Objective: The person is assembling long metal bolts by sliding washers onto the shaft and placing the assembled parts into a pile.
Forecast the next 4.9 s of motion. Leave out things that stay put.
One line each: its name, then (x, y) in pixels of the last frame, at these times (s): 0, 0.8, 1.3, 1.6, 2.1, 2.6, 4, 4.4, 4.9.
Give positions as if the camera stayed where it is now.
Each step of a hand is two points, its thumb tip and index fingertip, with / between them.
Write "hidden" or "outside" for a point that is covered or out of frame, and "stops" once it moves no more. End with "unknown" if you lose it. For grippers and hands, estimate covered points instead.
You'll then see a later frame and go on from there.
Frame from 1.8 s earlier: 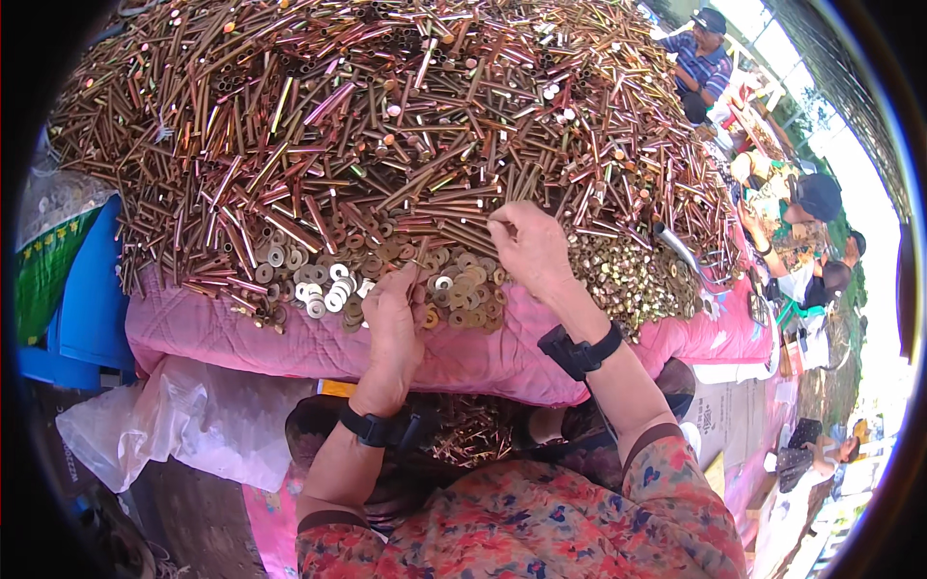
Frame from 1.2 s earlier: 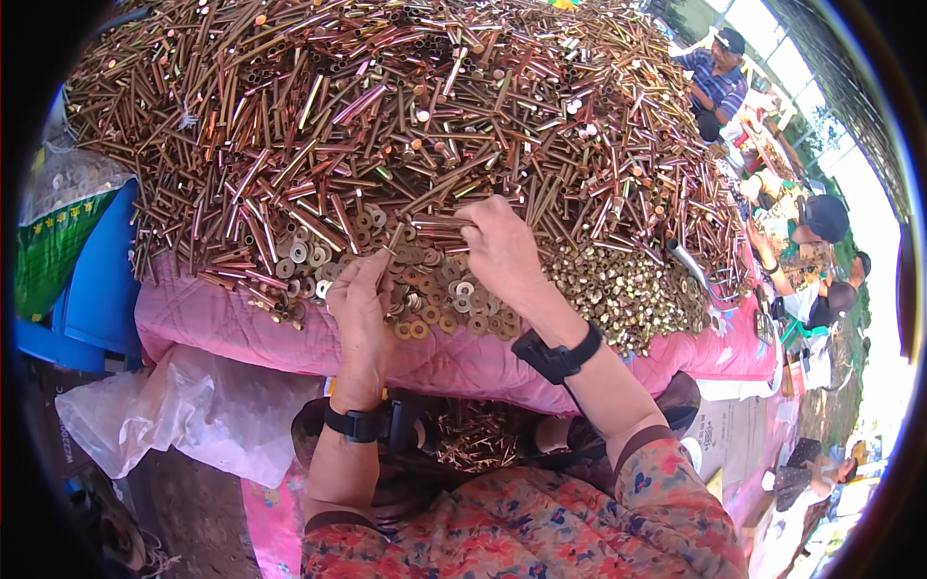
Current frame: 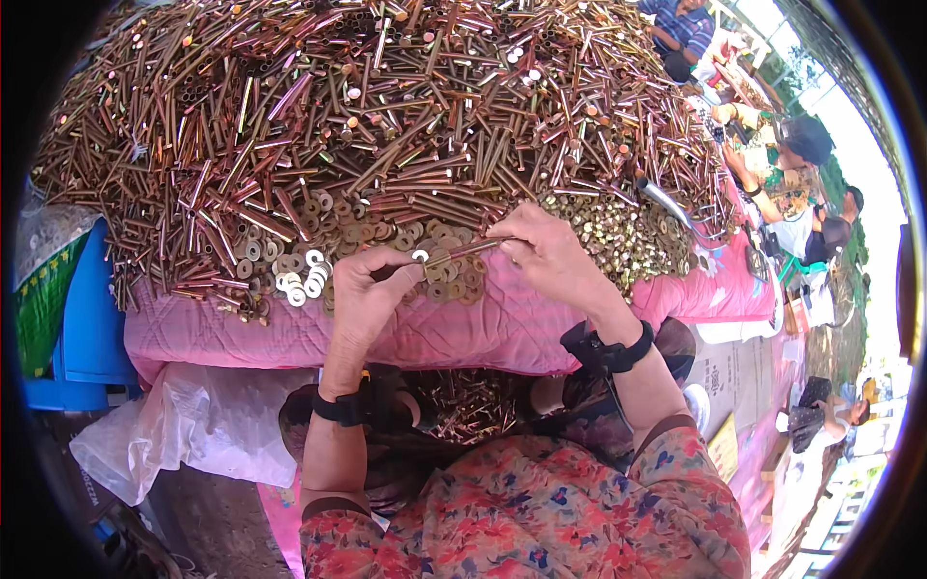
long brass-coloured bolt: (429, 263) (434, 283) (435, 252) (445, 265) (455, 276) (458, 284) (467, 375) hidden hidden
copper-coloured metal sleeve: (475, 248) (459, 275) (432, 254) (443, 266) (452, 277) (456, 284) (467, 375) hidden hidden
left hand: (417, 271)/(419, 270) (429, 268)/(430, 266) (423, 254)/(425, 253) (435, 265)/(434, 265) (440, 274)/(439, 275) (446, 282)/(441, 284) (469, 286)/(466, 280) (425, 217)/(425, 188) (421, 239)/(412, 232)
right hand: (509, 246)/(496, 234) (494, 273)/(479, 264) (518, 259)/(521, 250) (509, 260)/(516, 256) (489, 270)/(484, 252) (480, 272)/(476, 258) (492, 269)/(503, 283) (507, 271)/(516, 280) (485, 262)/(493, 261)

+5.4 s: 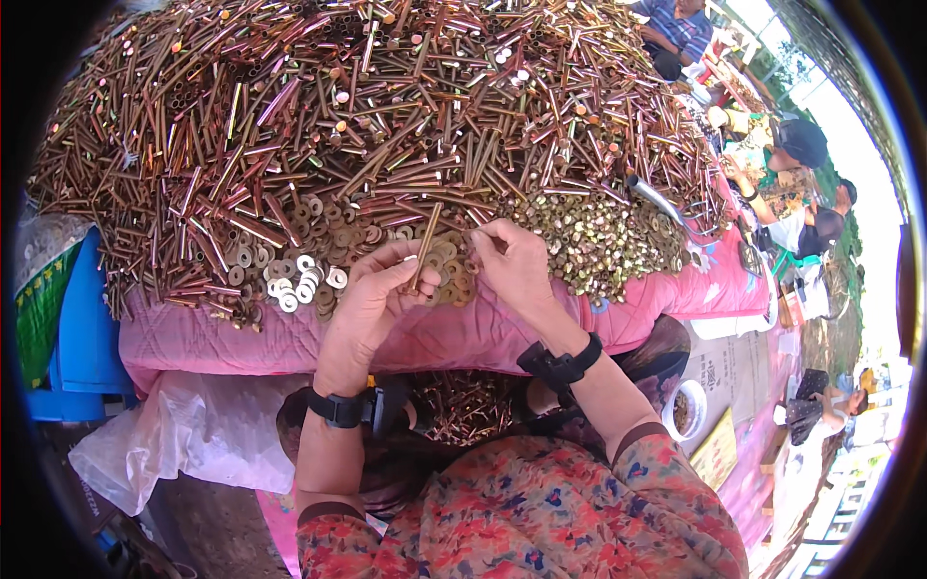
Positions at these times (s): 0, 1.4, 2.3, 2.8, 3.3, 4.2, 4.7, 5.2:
long brass-coloured bolt: (426, 248) (392, 254) (439, 260) (445, 263) (455, 263) (438, 259) (447, 274) (453, 278)
flat metal washer: hidden (397, 248) (435, 266) (439, 270) (442, 273) hidden hidden hidden
copper-coloured metal sleeve: hidden hidden (481, 252) (497, 215) (496, 230) (434, 263) (443, 277) (451, 279)
left hand: (413, 255)/(425, 248) (383, 246)/(394, 255) (423, 265)/(432, 274) (428, 267)/(435, 275) (435, 272)/(435, 273) (423, 258)/(427, 258) (434, 269)/(435, 280) (436, 276)/(439, 282)
right hand: (476, 237)/(480, 239) (489, 263)/(495, 259) (473, 263)/(479, 250) (488, 230)/(483, 229) (494, 237)/(489, 241) (487, 273)/(493, 265) (480, 265)/(477, 259) (479, 271)/(471, 256)

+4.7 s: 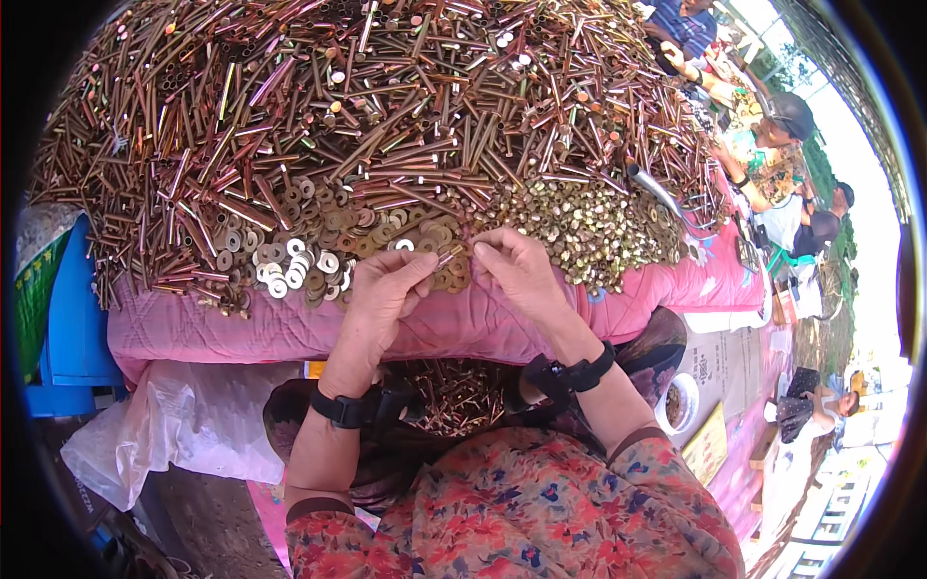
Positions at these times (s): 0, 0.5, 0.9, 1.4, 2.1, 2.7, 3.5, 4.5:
long brass-coloured bolt: (443, 259) (450, 263) (449, 268) (451, 275) (454, 278) hidden hidden hidden
copper-coloured metal sleeve: (439, 262) (447, 264) (447, 270) (450, 275) (452, 278) hidden hidden hidden
small brass nut: hidden (470, 251) (467, 259) (466, 270) hidden hidden hidden hidden
long brass-coloured bolt: hidden hidden hidden hidden hidden hidden (317, 204) (390, 258)
flat metal washer: hidden hidden hidden hidden hidden hidden (438, 237) (390, 229)
left hand: (430, 254)/(431, 265) (432, 261)/(434, 267) (432, 265)/(432, 270) (441, 274)/(438, 276) (443, 276)/(440, 280) (406, 233)/(398, 233) (335, 182)/(333, 175) (386, 238)/(392, 237)
right hand: (477, 250)/(474, 245) (476, 257)/(468, 241) (475, 267)/(465, 248) (462, 260)/(465, 269) (467, 272)/(473, 286) (470, 258)/(481, 264) (447, 239)/(455, 230) (442, 219)/(447, 216)

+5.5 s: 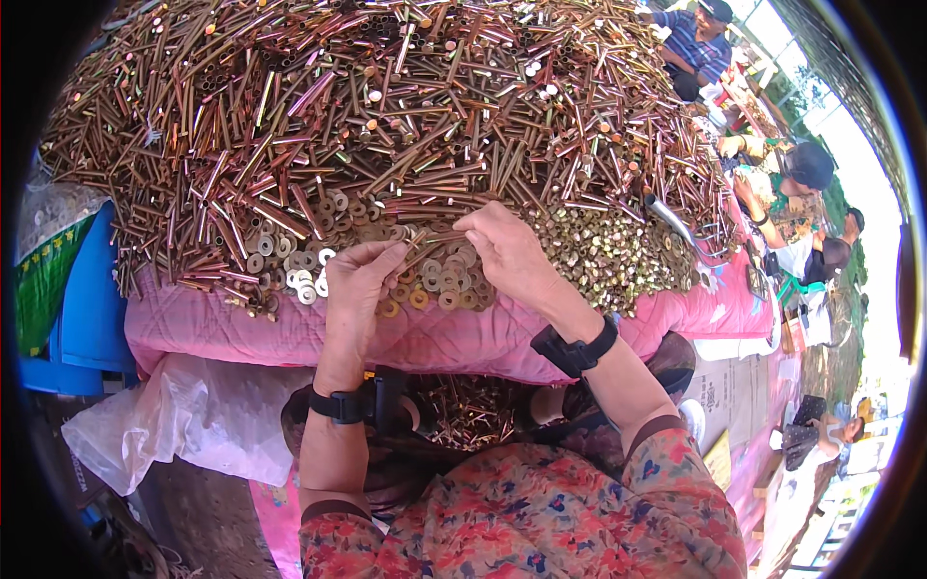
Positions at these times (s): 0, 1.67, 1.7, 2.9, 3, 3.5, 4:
long brass-coloured bolt: (404, 252) hidden hidden (452, 286) (460, 285) (465, 289) (466, 297)
copper-coloured metal sleeve: (445, 236) hidden hidden (449, 288) (459, 284) (464, 289) (465, 297)
right hand: (472, 237)/(465, 229) (502, 266)/(507, 255) (501, 265)/(507, 255) (489, 279)/(485, 261) (487, 280)/(484, 263) (481, 291)/(481, 296) (491, 286)/(496, 298)

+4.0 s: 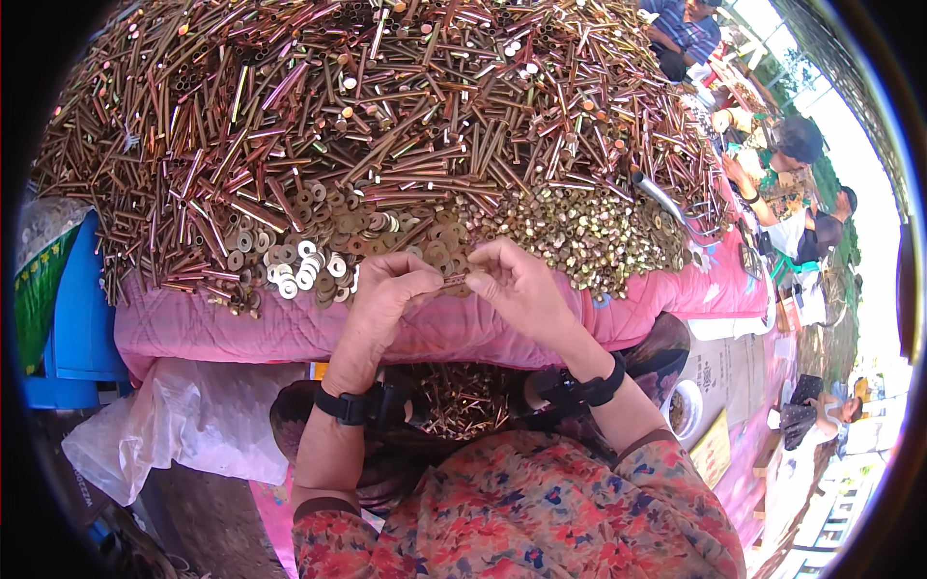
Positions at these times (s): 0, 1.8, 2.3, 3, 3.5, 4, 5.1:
long brass-coloured bolt: hidden (464, 248) (465, 243) (451, 236) (438, 245) (445, 276) (448, 247)
copper-coloured metal sleeve: hidden hidden hidden (543, 161) (478, 233) (450, 274) (445, 250)
left hand: (439, 277)/(437, 278) (451, 249)/(457, 264) (449, 245)/(458, 265) (435, 237)/(443, 256) (423, 251)/(424, 257) (448, 256)/(452, 260) (429, 252)/(427, 254)
right hand: (475, 270)/(481, 282) (487, 230)/(498, 239) (505, 210)/(521, 208) (546, 175)/(549, 163) (506, 244)/(494, 224) (471, 276)/(463, 251) (506, 255)/(505, 240)

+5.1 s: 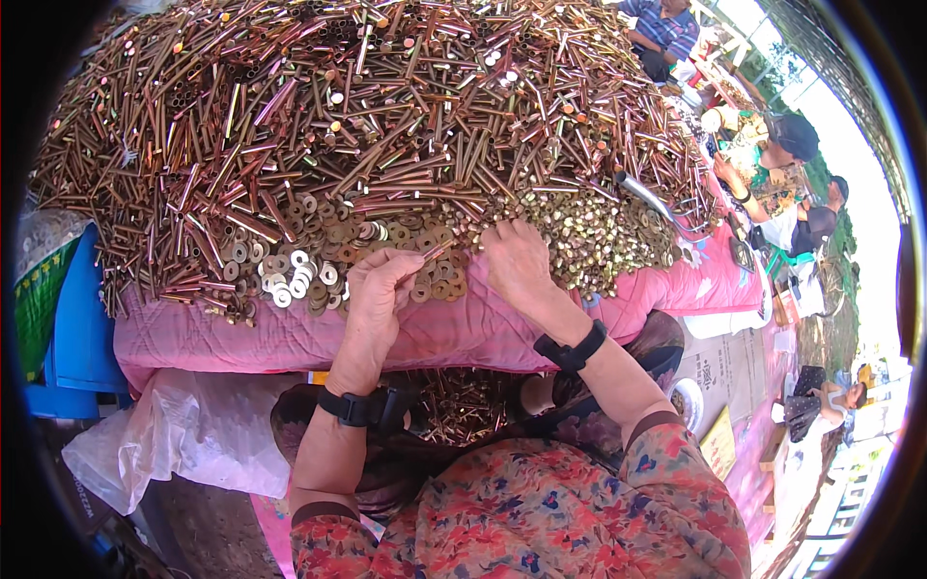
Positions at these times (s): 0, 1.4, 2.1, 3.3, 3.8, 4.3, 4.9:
long brass-coloured bolt: (435, 253) (436, 277) (433, 282) hidden hidden hidden hidden
copper-coloured metal sleeve: (432, 256) (433, 279) (430, 284) hidden hidden hidden hidden
left hand: (416, 259)/(414, 261) (422, 275)/(416, 282) (421, 277)/(424, 282) (475, 341)/(476, 331) (210, 283)/(183, 289) (232, 266)/(181, 262) (226, 235)/(184, 227)
right hand: (494, 260)/(492, 246) (468, 268)/(462, 260) (467, 274)/(468, 267) (478, 285)/(497, 295) (319, 261)/(338, 252) (215, 232)/(202, 155) (218, 223)/(205, 160)

